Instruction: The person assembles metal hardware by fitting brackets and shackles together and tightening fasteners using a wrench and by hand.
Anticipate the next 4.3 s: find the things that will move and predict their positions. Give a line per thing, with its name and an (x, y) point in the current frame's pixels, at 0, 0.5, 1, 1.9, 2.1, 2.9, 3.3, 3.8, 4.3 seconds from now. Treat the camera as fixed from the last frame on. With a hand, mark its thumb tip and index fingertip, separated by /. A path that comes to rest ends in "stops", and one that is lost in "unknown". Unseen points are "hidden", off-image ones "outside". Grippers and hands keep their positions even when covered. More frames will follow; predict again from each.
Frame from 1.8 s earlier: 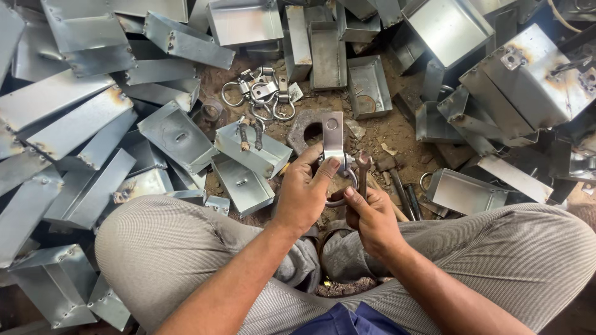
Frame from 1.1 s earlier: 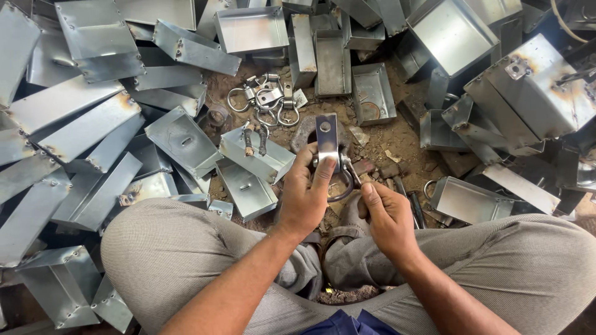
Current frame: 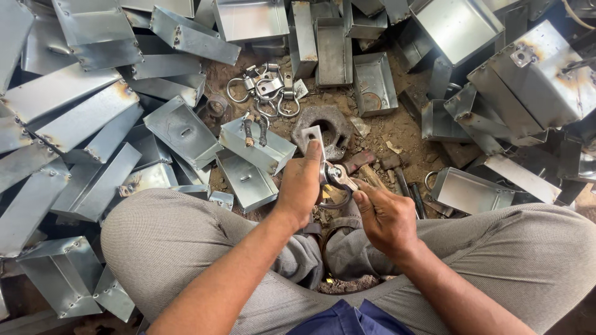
steel shackle with bracket: (324, 171) (332, 176) (332, 158) (331, 167) (334, 163) (332, 164) (331, 172) (352, 161) (344, 162)
open-end wrench: (355, 187) (371, 180) (394, 166) (549, 246) (503, 228) (375, 176) (384, 181) (400, 164) (387, 172)
left hand: (312, 139)/(316, 178) (334, 146)/(332, 178) (343, 161)/(349, 152) (303, 139)/(338, 146) (295, 136)/(335, 143) (309, 141)/(341, 145) (309, 141)/(335, 154) (338, 153)/(351, 170) (351, 166)/(348, 160)
right hand: (358, 193)/(357, 180) (376, 176)/(375, 166) (400, 158)/(379, 173) (416, 197)/(410, 186) (444, 192)/(445, 177) (356, 192)/(350, 182) (362, 189)/(353, 176) (382, 172)/(369, 179) (377, 176)/(358, 189)

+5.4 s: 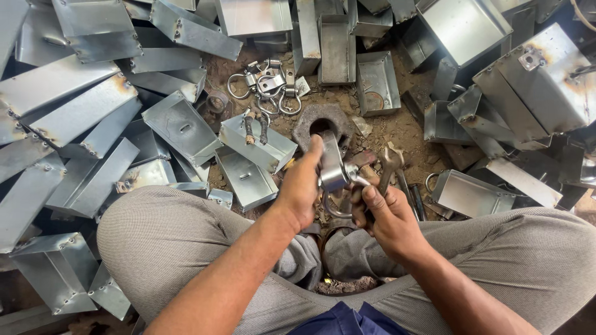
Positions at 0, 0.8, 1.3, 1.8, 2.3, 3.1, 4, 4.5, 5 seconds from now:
steel shackle with bracket: (336, 175) (329, 149) (321, 146) (326, 148) (337, 174) (339, 163) (357, 173) (363, 165) (349, 173)
open-end wrench: (385, 181) (363, 171) (351, 178) (355, 182) (364, 190) (414, 158) (381, 170) (395, 164) (392, 166)
left hand: (315, 137)/(342, 168) (332, 148)/(338, 165) (329, 153)/(328, 166) (326, 149)/(327, 171) (327, 142)/(324, 181) (325, 144)/(334, 165) (352, 173)/(365, 153) (321, 155)/(346, 134) (363, 187)/(357, 165)
right hand: (375, 185)/(356, 201) (372, 186)/(365, 167) (357, 201)/(351, 175) (360, 197)/(360, 173) (367, 196)/(364, 175) (409, 174)/(399, 162) (376, 189)/(367, 191) (381, 184)/(374, 177) (380, 179)/(370, 179)

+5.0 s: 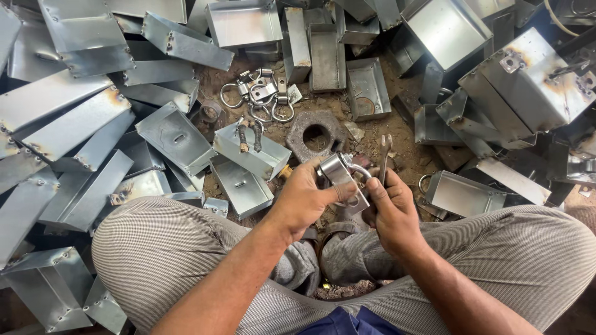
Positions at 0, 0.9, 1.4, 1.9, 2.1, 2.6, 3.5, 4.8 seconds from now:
open-end wrench: (383, 168) (378, 172) (384, 168) (379, 173) (370, 178) (376, 175) (374, 177) (371, 178)
left hand: (355, 191)/(349, 168) (326, 154)/(340, 164) (341, 189)/(343, 148) (348, 179)/(332, 165) (313, 149)/(330, 179) (332, 157)/(345, 166) (318, 149)/(336, 173) (335, 166)/(341, 152)
right hand: (372, 181)/(362, 182) (368, 184)/(356, 186) (378, 177)/(364, 180) (369, 185)/(358, 185) (358, 193)/(351, 190) (366, 184)/(355, 182) (362, 189)/(352, 184) (362, 193)/(353, 185)

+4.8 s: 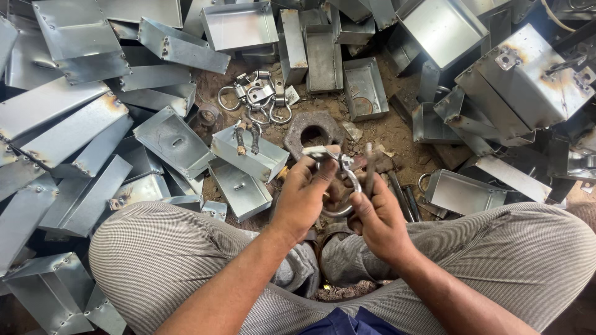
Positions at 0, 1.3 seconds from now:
steel shackle with bracket: (339, 169) (311, 167)
open-end wrench: (369, 178) (342, 199)
left hand: (331, 166)/(338, 153) (294, 150)/(304, 184)
right hand: (359, 194)/(351, 186) (344, 207)/(339, 185)

